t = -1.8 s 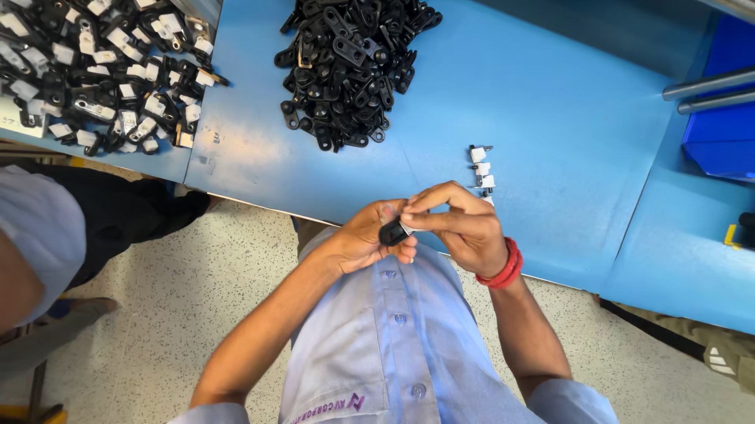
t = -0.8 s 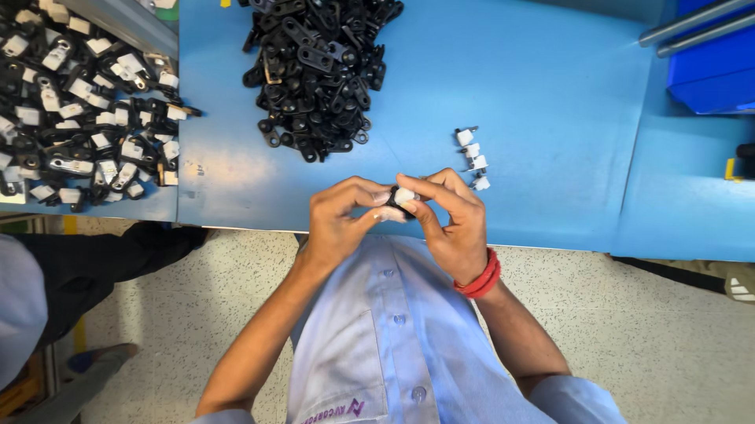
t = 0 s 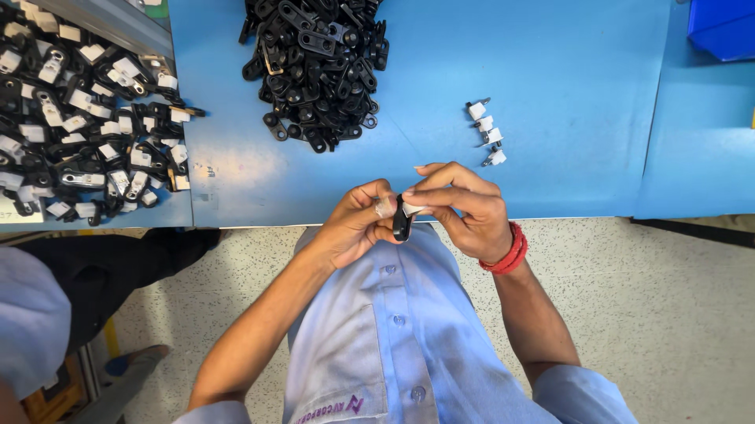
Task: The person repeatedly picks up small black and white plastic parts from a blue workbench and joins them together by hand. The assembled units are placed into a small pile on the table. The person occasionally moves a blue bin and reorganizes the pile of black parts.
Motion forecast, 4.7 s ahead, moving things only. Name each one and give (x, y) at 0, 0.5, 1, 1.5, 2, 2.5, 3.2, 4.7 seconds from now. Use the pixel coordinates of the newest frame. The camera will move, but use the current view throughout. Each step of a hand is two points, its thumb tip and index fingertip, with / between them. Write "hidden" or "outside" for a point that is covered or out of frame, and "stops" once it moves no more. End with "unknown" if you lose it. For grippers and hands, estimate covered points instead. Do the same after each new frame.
black plastic link: (401, 220) (404, 188) (412, 199) (409, 188) (397, 197) (413, 204) (418, 188) hidden
white plastic block with metal tab: (414, 207) (416, 188) (422, 200) (423, 197) (411, 212) (418, 223) (429, 200) hidden
white plastic block with metal tab: (497, 157) (497, 157) (497, 157) (497, 157) (497, 157) (497, 157) (497, 157) (389, 194)
left hand: (391, 200)/(390, 207) (394, 202)/(389, 195) (406, 197)/(412, 196) (398, 192)/(405, 188) (379, 171)/(392, 187) (401, 205)/(410, 199) (399, 202)/(407, 177) (356, 201)/(356, 179)
right hand: (419, 208)/(408, 197) (412, 196)/(416, 167) (413, 205)/(430, 189) (415, 197)/(427, 184) (400, 225)/(417, 194) (398, 240)/(419, 207) (415, 213)/(432, 189) (392, 201)/(396, 183)

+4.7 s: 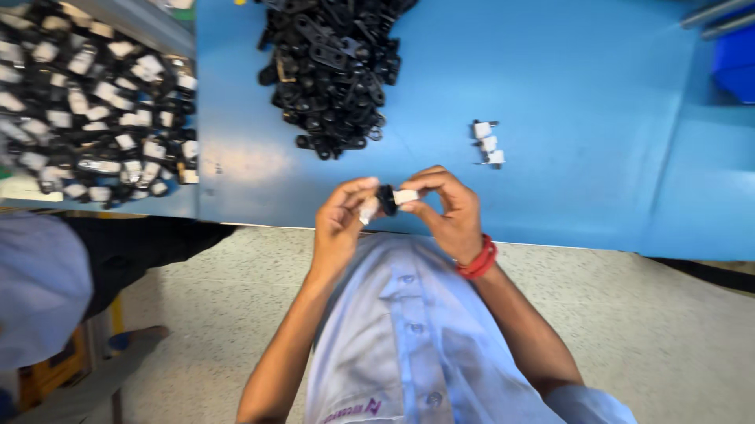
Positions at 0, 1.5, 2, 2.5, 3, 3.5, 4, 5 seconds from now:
black plastic link: (387, 199) (426, 231) (428, 195) (433, 202) (431, 202) (430, 206) (414, 206) (430, 208)
white plastic block with metal tab: (406, 197) (434, 217) (442, 194) (442, 211) (438, 210) (447, 215) (425, 218) (434, 226)
left hand: (370, 203)/(370, 182) (409, 214)/(408, 220) (412, 206)/(415, 199) (420, 211)/(428, 209) (419, 210)/(429, 211) (413, 215)/(418, 212) (400, 205)/(406, 204) (422, 225)/(429, 201)
right hand: (407, 204)/(411, 187) (441, 214)/(430, 205) (432, 205)/(437, 179) (430, 221)/(449, 202) (424, 224)/(447, 205) (429, 222)/(453, 204) (408, 243)/(432, 215) (411, 249)/(439, 211)

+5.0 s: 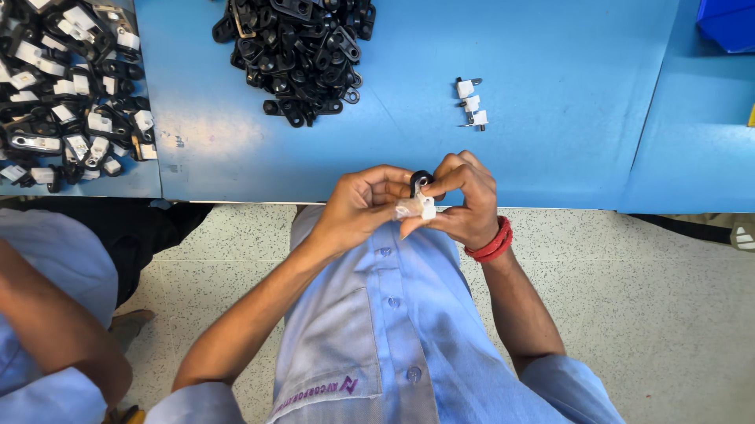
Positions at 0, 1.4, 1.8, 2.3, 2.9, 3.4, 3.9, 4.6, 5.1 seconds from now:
black plastic link: (421, 186) (193, 110) (192, 77) stops
white plastic block with metal tab: (426, 207) (185, 97) (190, 75) stops
black plastic link: hidden hidden hidden (418, 111) (397, 176) (418, 149) (426, 149) (420, 158) (412, 156)
white plastic block with metal tab: (479, 118) hidden (415, 137) (459, 122) (446, 173) (453, 140) (439, 154) (448, 167) (436, 168)
white plastic block with metal tab: (472, 104) (472, 104) (442, 134) (453, 130) (488, 118) stops
left hand: (411, 204)/(419, 178) (210, 124)/(185, 92) (314, 35)/outside (408, 130)/(413, 94) (400, 158)/(418, 174) (407, 162)/(403, 158) (411, 167)/(418, 163) (406, 148)/(413, 156) (401, 150)/(405, 153)
right hand: (400, 228)/(430, 189) (465, 109)/(484, 81) (411, 144)/(418, 124) (437, 135)/(449, 115) (436, 168)/(433, 162) (433, 153)/(438, 132) (418, 171)/(444, 150) (425, 168)/(436, 156) (409, 190)/(430, 161)

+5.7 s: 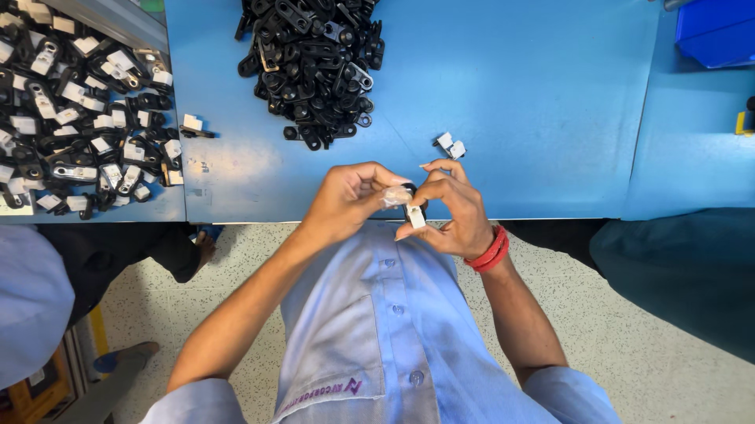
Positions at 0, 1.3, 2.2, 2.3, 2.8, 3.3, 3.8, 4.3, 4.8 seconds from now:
black plastic link: (412, 197) (144, 99) hidden hidden hidden hidden hidden hidden hidden
white plastic block with metal tab: (416, 217) (149, 90) hidden hidden hidden hidden hidden hidden hidden
black plastic link: hidden (305, 140) (305, 140) (304, 168) (387, 183) (383, 237) (390, 189) (396, 199) (390, 202)
white plastic block with metal tab: (445, 140) (445, 140) (442, 161) (405, 182) (412, 180) (418, 229) (447, 185) (443, 213) (436, 215)
left hand: (396, 195)/(406, 185) (166, 125)/(137, 101) (284, 152)/(269, 158) (298, 158)/(289, 167) (380, 192)/(376, 173) (381, 209)/(389, 227) (383, 206)/(372, 185) (374, 194)/(373, 195) (365, 192)/(372, 199)
right hand: (396, 235)/(417, 203) (443, 181)/(462, 145) (427, 162)/(436, 152) (400, 181)/(408, 170) (400, 189)/(406, 162) (411, 231)/(403, 223) (404, 201)/(405, 174) (414, 221)/(429, 207) (415, 215)/(421, 204)

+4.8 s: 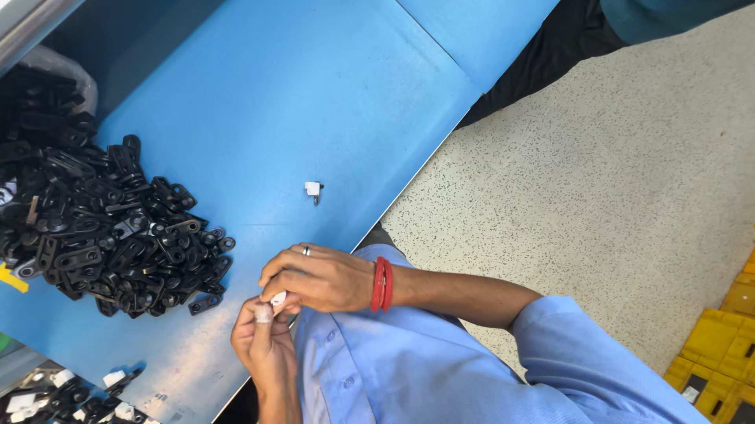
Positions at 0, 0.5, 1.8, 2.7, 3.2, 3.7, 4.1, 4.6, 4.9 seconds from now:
black plastic link: (270, 302) (260, 292) (296, 287) (282, 261) (256, 280) hidden hidden hidden hidden
white plastic block with metal tab: (278, 300) (275, 289) (306, 295) (296, 269) (266, 271) hidden hidden hidden hidden
black plastic link: (204, 304) (204, 304) (204, 304) (204, 304) (204, 304) (204, 304) (226, 312) (280, 302) (284, 316)
white plastic block with metal tab: (313, 188) (313, 188) (313, 188) (313, 188) (313, 188) (300, 209) (260, 293) (263, 301) (279, 306)
left hand: (261, 303)/(275, 298) (243, 302)/(257, 296) (279, 284)/(287, 279) (278, 279)/(268, 253) (258, 298)/(243, 279) (173, 364)/(149, 362) (216, 323)/(211, 326) (262, 315)/(264, 306) (270, 317)/(271, 311)
right hand: (281, 302)/(272, 295) (286, 313)/(275, 288) (309, 324)/(300, 286) (294, 307)/(287, 262) (286, 286)/(247, 227) (296, 229)/(289, 209) (257, 304)/(238, 301) (260, 307)/(238, 308) (277, 306)/(247, 318)

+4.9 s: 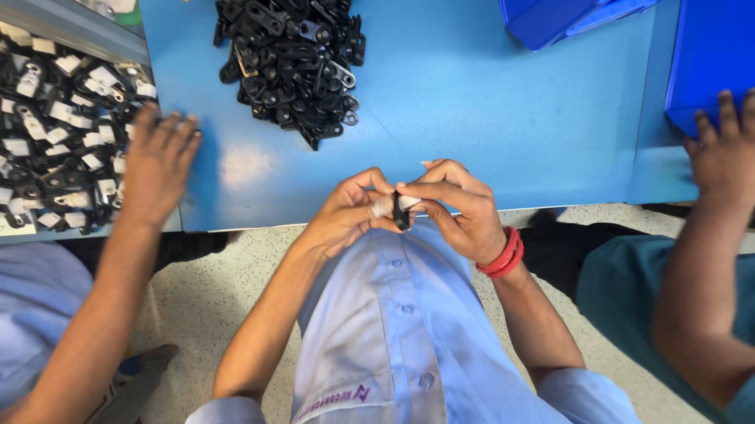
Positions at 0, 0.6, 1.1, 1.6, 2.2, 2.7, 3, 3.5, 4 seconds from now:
black plastic link: (400, 212) (406, 183) (418, 187) (413, 186) (403, 186) (406, 204) (411, 201) (411, 190) (328, 174)
white plastic block with metal tab: (409, 203) (415, 189) (438, 189) (432, 198) (415, 204) (412, 225) (419, 222) (417, 209) (333, 167)
left hand: (388, 201)/(388, 197) (391, 193)/(401, 186) (399, 197)/(410, 194) (392, 190)/(396, 188) (385, 184)/(389, 182) (391, 179)/(400, 193) (385, 203)/(400, 189) (386, 198)/(396, 180) (320, 187)/(319, 164)
right hand: (418, 203)/(403, 187) (404, 202)/(424, 178) (414, 201)/(451, 170) (414, 195)/(435, 185) (402, 217)/(413, 191) (391, 243)/(415, 210) (400, 241)/(421, 207) (395, 225)/(423, 192) (394, 224)/(402, 160)

